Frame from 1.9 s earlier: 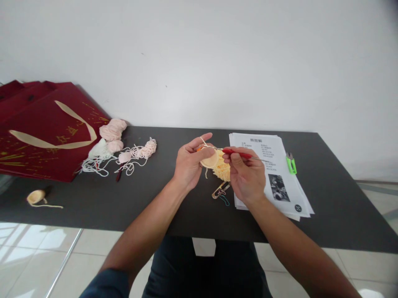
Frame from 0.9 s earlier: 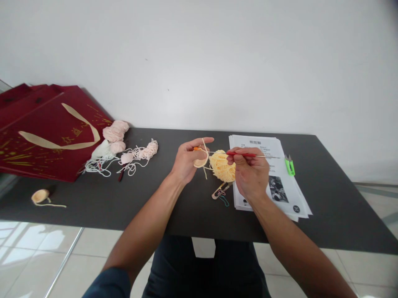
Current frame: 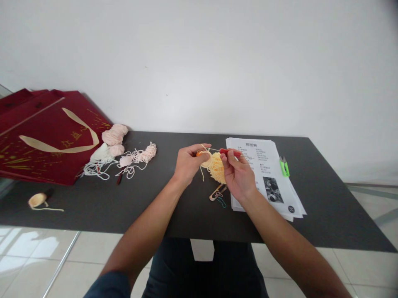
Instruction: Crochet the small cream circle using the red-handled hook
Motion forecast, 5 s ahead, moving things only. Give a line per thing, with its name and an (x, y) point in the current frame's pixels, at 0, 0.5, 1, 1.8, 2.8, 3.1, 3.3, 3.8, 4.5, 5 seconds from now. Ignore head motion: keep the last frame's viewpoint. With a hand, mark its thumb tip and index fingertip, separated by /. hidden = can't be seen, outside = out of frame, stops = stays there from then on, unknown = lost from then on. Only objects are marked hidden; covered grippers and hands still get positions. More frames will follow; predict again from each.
red-handled crochet hook: (229, 152) (226, 155) (229, 155) (237, 156) (237, 163) (231, 170) (226, 171) (230, 163) (239, 162) (238, 163)
left hand: (212, 155)/(211, 146) (215, 157)/(212, 144) (214, 157)/(207, 139) (212, 158)/(207, 139) (207, 153)/(200, 140) (205, 152)/(199, 141) (207, 150)/(198, 139) (211, 151)/(203, 138) (207, 158)/(205, 139) (205, 159)/(207, 141)
right hand: (229, 150)/(230, 152) (222, 155)/(226, 154) (224, 153)/(227, 153) (229, 155)/(236, 155) (226, 161)/(232, 160) (221, 167)/(223, 164) (219, 170)/(218, 167) (221, 162)/(224, 159) (227, 160)/(233, 160) (227, 162)/(232, 162)

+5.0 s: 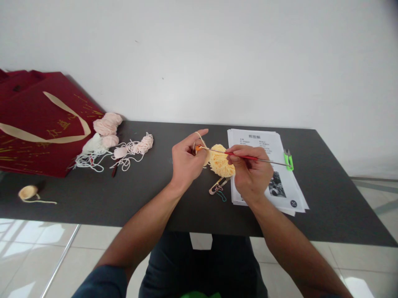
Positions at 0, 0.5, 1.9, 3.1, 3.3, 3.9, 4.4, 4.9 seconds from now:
red-handled crochet hook: (243, 156) (235, 146) (242, 146) (233, 146) (230, 147) (231, 147) (239, 148) (246, 149)
left hand: (205, 151)/(208, 131) (215, 148)/(212, 138) (214, 145)/(207, 127) (216, 150)/(215, 142) (215, 148)/(208, 126) (216, 150)/(210, 129) (214, 149)/(209, 128) (212, 148)/(208, 128)
right hand: (231, 154)/(236, 155) (231, 144)/(233, 144) (235, 145)/(240, 144) (234, 143)/(234, 145) (229, 144)/(230, 145) (229, 144)/(230, 146) (234, 145)/(238, 147) (237, 147)/(243, 148)

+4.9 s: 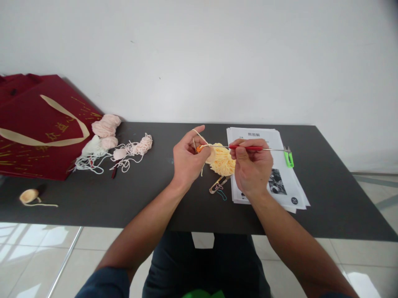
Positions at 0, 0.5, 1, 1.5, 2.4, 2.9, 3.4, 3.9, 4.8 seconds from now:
red-handled crochet hook: (245, 147) (238, 158) (226, 160) (241, 145) (241, 142) (234, 144) (228, 161) (239, 145) (242, 149)
small cream crocheted circle: (207, 154) (206, 152) (206, 147) (212, 151) (209, 153) (209, 154) (207, 150) (206, 154) (196, 157)
left hand: (211, 147)/(206, 127) (208, 145)/(201, 129) (209, 141)/(201, 128) (214, 146)/(209, 130) (213, 147)/(212, 138) (214, 145)/(208, 129) (211, 141)/(206, 128) (213, 146)/(209, 129) (202, 153)/(212, 138)
right hand: (236, 145)/(242, 146) (228, 155)/(233, 154) (217, 161)/(216, 155) (233, 145)/(237, 144) (235, 141)/(238, 142) (230, 142)/(231, 143) (218, 160)/(219, 155) (233, 145)/(238, 144) (235, 148)/(240, 147)

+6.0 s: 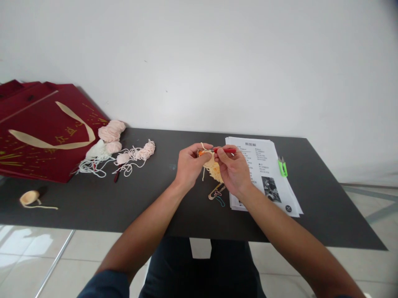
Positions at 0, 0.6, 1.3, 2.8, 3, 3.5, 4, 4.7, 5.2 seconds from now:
red-handled crochet hook: (224, 150) (229, 154) (236, 154) (228, 171) (226, 170) (228, 166) (238, 161) (233, 154) (232, 155)
left hand: (213, 154)/(212, 148) (216, 158)/(214, 145) (213, 156)/(210, 142) (206, 150)/(201, 140) (207, 150)/(201, 141) (212, 151)/(207, 138) (211, 155)/(207, 140) (214, 157)/(213, 148) (214, 153)/(208, 137)
right hand: (218, 149)/(223, 149) (224, 152)/(225, 153) (227, 153)/(233, 153) (219, 168)/(217, 165) (218, 169)/(217, 165) (219, 164)/(218, 161) (226, 159)/(229, 160) (226, 152)/(230, 153) (227, 153)/(227, 151)

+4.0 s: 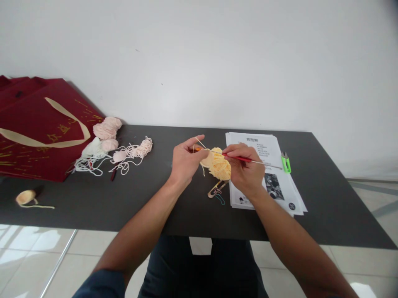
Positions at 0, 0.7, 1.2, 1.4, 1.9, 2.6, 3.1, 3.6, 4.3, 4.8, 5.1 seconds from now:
red-handled crochet hook: (238, 157) (233, 149) (232, 151) (231, 155) (230, 153) (238, 151) (235, 149) (226, 151) (234, 151) (241, 152) (239, 155)
small cream crocheted circle: (206, 158) (209, 158) (209, 157) (207, 156) (205, 156) (198, 159) (196, 160) (206, 157) stops
left hand: (210, 152)/(205, 136) (213, 153)/(211, 144) (212, 149)/(206, 132) (212, 148)/(205, 133) (210, 147)/(206, 135) (205, 152)/(209, 137) (205, 154)/(208, 145) (213, 151)/(208, 133) (210, 153)/(209, 135) (209, 152)/(206, 135) (208, 150)/(205, 136)
right hand: (226, 155)/(229, 156) (226, 148)/(230, 149) (226, 149)/(226, 147) (224, 153)/(221, 148) (224, 153)/(223, 149) (232, 150)/(234, 149) (234, 147)/(234, 149) (226, 148)/(223, 148) (231, 149)/(232, 151) (234, 149)/(237, 151) (230, 153)/(233, 153)

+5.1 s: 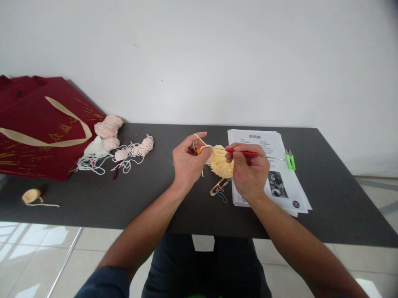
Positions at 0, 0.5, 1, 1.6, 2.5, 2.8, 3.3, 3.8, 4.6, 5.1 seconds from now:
red-handled crochet hook: (242, 152) (231, 164) (228, 160) (239, 156) (244, 151) (244, 153) (244, 150) (237, 155) (232, 156) (229, 162)
small cream crocheted circle: (208, 155) (207, 151) (207, 149) (206, 155) (201, 159) (200, 160) (199, 160) (208, 152) stops
left hand: (210, 147)/(207, 134) (206, 145)/(201, 135) (210, 143)/(206, 132) (209, 147)/(205, 132) (207, 154)/(212, 143) (206, 155)/(210, 145) (205, 155)/(209, 145) (210, 145)/(201, 124) (205, 141)/(196, 124) (205, 143)/(198, 128)
right hand: (233, 150)/(236, 150) (222, 162)/(221, 158) (220, 159)/(219, 154) (230, 153)/(230, 154) (236, 150)/(240, 150) (234, 152)/(239, 153) (236, 149)/(240, 150) (228, 154)/(233, 151) (224, 154)/(226, 148) (221, 160)/(219, 156)

